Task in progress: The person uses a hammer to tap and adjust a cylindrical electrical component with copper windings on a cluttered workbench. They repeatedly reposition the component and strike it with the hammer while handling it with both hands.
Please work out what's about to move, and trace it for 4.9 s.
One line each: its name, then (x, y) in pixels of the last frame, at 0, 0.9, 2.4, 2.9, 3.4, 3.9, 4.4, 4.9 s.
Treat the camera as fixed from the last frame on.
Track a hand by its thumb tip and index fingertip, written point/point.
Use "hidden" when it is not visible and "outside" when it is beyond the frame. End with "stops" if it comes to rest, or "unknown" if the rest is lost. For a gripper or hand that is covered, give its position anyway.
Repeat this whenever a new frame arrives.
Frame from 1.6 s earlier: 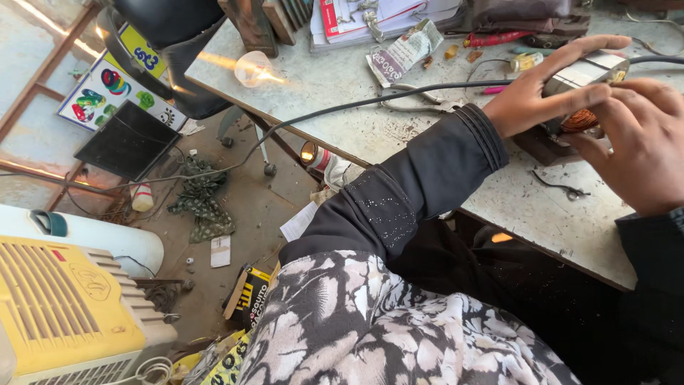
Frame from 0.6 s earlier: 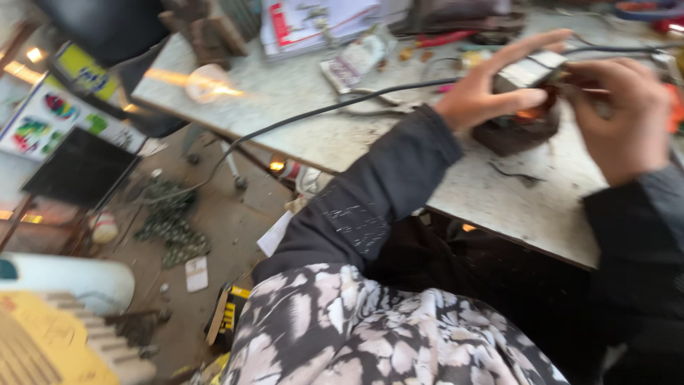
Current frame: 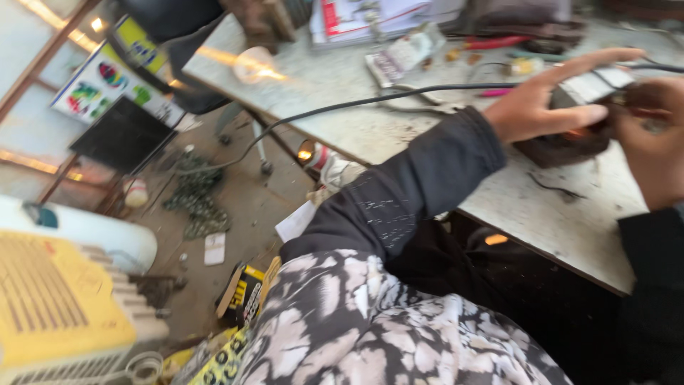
left hand: (590, 117)/(621, 60) (605, 124)/(627, 62) (605, 132)/(633, 58) (599, 136)/(628, 67) (600, 141)/(630, 67) (600, 139)/(627, 66) (600, 144)/(628, 63) (596, 122)/(620, 63)
right hand: (614, 107)/(624, 104) (628, 100)/(626, 96) (634, 105)/(633, 105) (611, 101)/(629, 113) (616, 107)/(625, 99) (613, 101)/(618, 100) (618, 103)/(620, 106) (576, 146)/(584, 115)

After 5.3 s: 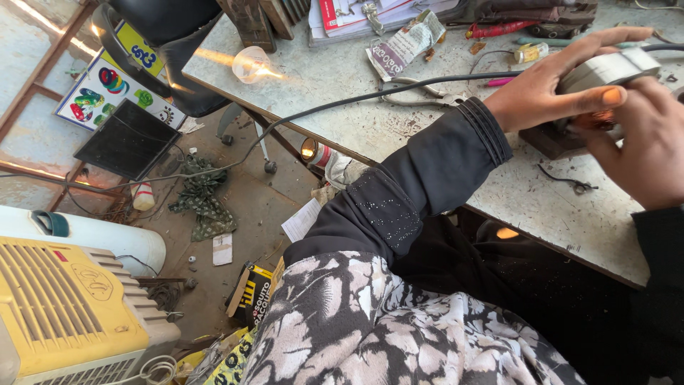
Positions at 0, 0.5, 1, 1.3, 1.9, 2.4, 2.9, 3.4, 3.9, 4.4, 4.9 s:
cylindrical motor stator with copper windings: (607, 86) (617, 81) (616, 79) (616, 78) (592, 70) (599, 65) (593, 69) (590, 74) (595, 74) (601, 75) (608, 77)
left hand: (602, 113)/(634, 41) (613, 132)/(639, 32) (615, 123)/(638, 35) (617, 118)/(644, 42) (600, 66)/(623, 24) (603, 78)/(619, 22) (597, 72)/(610, 26) (592, 89)/(616, 25) (595, 69)/(616, 17) (585, 48)/(597, 33) (591, 49)/(615, 32)
right hand: (587, 126)/(606, 100) (601, 117)/(617, 88) (599, 119)/(607, 104) (598, 116)/(610, 102) (597, 107)/(652, 63) (630, 80)/(653, 59) outside (654, 68)/(667, 51) (595, 130)/(637, 44) (591, 121)/(645, 42) (634, 92)/(673, 30)

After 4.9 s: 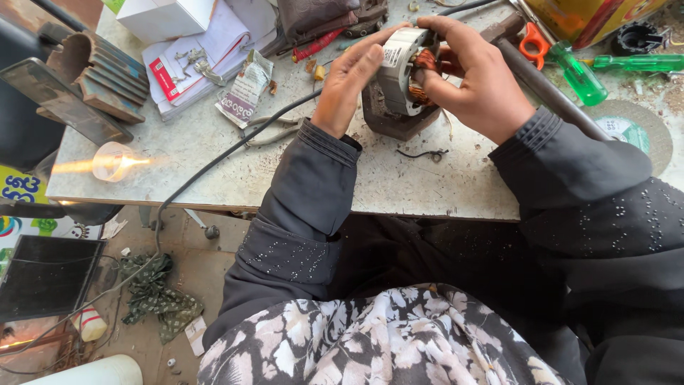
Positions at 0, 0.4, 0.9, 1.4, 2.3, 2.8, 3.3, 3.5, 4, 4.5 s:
cylindrical motor stator with copper windings: (406, 72) (409, 67) (424, 64) (417, 73) (409, 87) (415, 85) (416, 97) (432, 101) (430, 101) (426, 99)
hammer with dark handle: (529, 75) (525, 72) (522, 69) (520, 68) (556, 62) (561, 76) (460, 123) (560, 83) (614, 157) hidden
left hand: (379, 57)/(398, 32) (415, 80)/(406, 29) (425, 80)/(422, 27) (411, 75)/(414, 30) (412, 53)/(432, 48) (410, 55)/(433, 53) (410, 55)/(426, 43) (421, 69)/(432, 54) (431, 97)/(424, 57) (435, 114)/(422, 73)
right hand: (427, 78)/(427, 21) (431, 83)/(430, 47) (431, 86)/(429, 65) (530, 97)/(564, 67) (549, 125)/(550, 87) (477, 137)/(468, 94) (482, 151)/(464, 131) (546, 125)/(552, 72) (529, 99)/(515, 77) (460, 86)/(447, 61)

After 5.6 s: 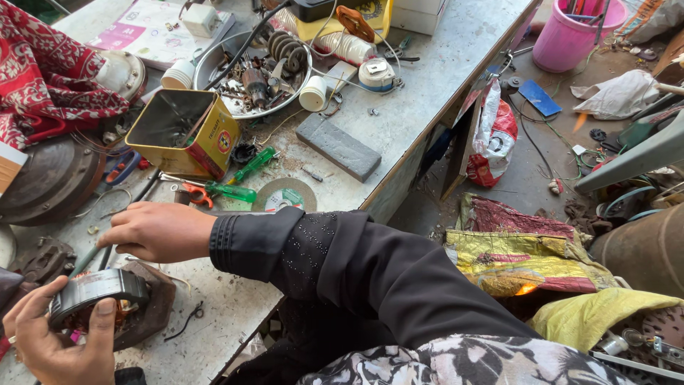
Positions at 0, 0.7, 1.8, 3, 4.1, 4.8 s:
cylindrical motor stator with copper windings: (98, 301) (98, 299) (97, 290) (78, 282) (63, 300) (85, 286)
hammer with dark handle: hidden hidden hidden hidden (177, 208) (113, 275)
left hand: (108, 300)/(60, 287) (109, 299)/(64, 286) (107, 296)/(64, 270) (112, 300)/(36, 277) (20, 310)/(29, 274) (45, 284)/(76, 264)
right hand: (123, 255)/(100, 245) (124, 253)/(103, 244) (123, 253)/(104, 244) (109, 253)/(94, 255) (186, 201)/(190, 196) (139, 264)/(151, 252)

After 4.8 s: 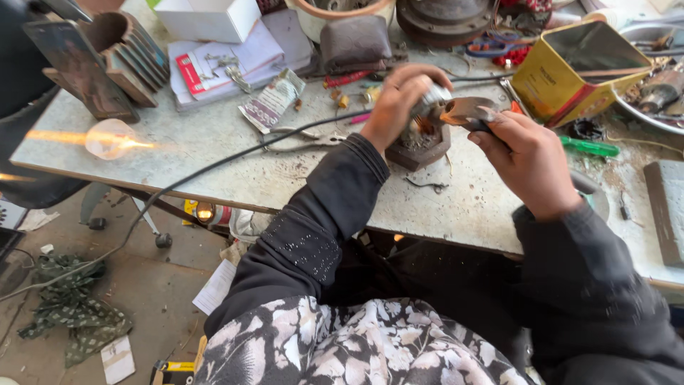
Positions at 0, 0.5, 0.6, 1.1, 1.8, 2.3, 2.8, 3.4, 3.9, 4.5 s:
cylindrical motor stator with copper windings: (427, 107) (423, 107) (422, 106) (419, 109) (444, 99) (445, 100) (461, 100) (469, 93) (462, 97) (453, 97)
hammer with dark handle: (486, 120) (555, 72) (572, 64) (514, 98) (517, 149) (517, 149) (517, 149) (517, 149) hidden hidden
left hand: (421, 83)/(440, 89) (414, 77)/(436, 77) (412, 79)/(434, 78) (410, 81)/(429, 78) (449, 88)/(452, 80) (446, 84)/(452, 80) (452, 98)/(446, 72) (455, 106)/(442, 74) (452, 102)/(447, 76) (451, 105)/(441, 89)
right hand: (494, 130)/(502, 131) (538, 99)/(533, 86) (538, 92)/(527, 83) (500, 105)/(512, 92) (442, 122)/(456, 108) (445, 119)/(458, 113) (487, 95)/(486, 78) (464, 108)/(491, 70) (452, 115)/(453, 102) (456, 112)/(471, 73)

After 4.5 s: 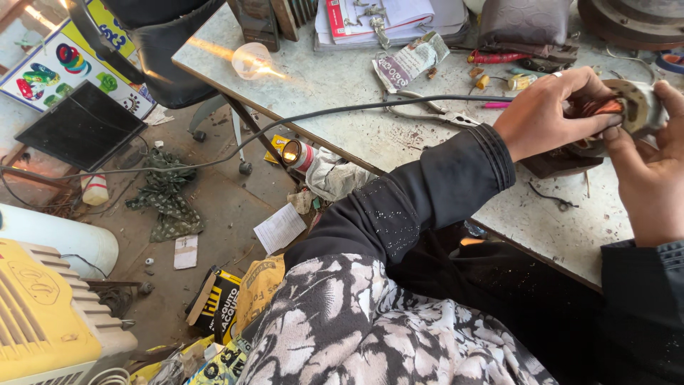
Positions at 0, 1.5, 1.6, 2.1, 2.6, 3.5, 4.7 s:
left hand: (614, 120)/(607, 98) (620, 146)/(638, 76) (622, 148)/(642, 76) (619, 145)/(637, 77) (607, 124)/(633, 80) (602, 121)/(630, 81) (604, 138)/(630, 81)
right hand: (615, 130)/(662, 89) (628, 125)/(631, 118) (625, 127)/(628, 121) (617, 133)/(636, 117) (614, 135)/(633, 96) (638, 125)/(640, 101) (624, 148)/(623, 129)

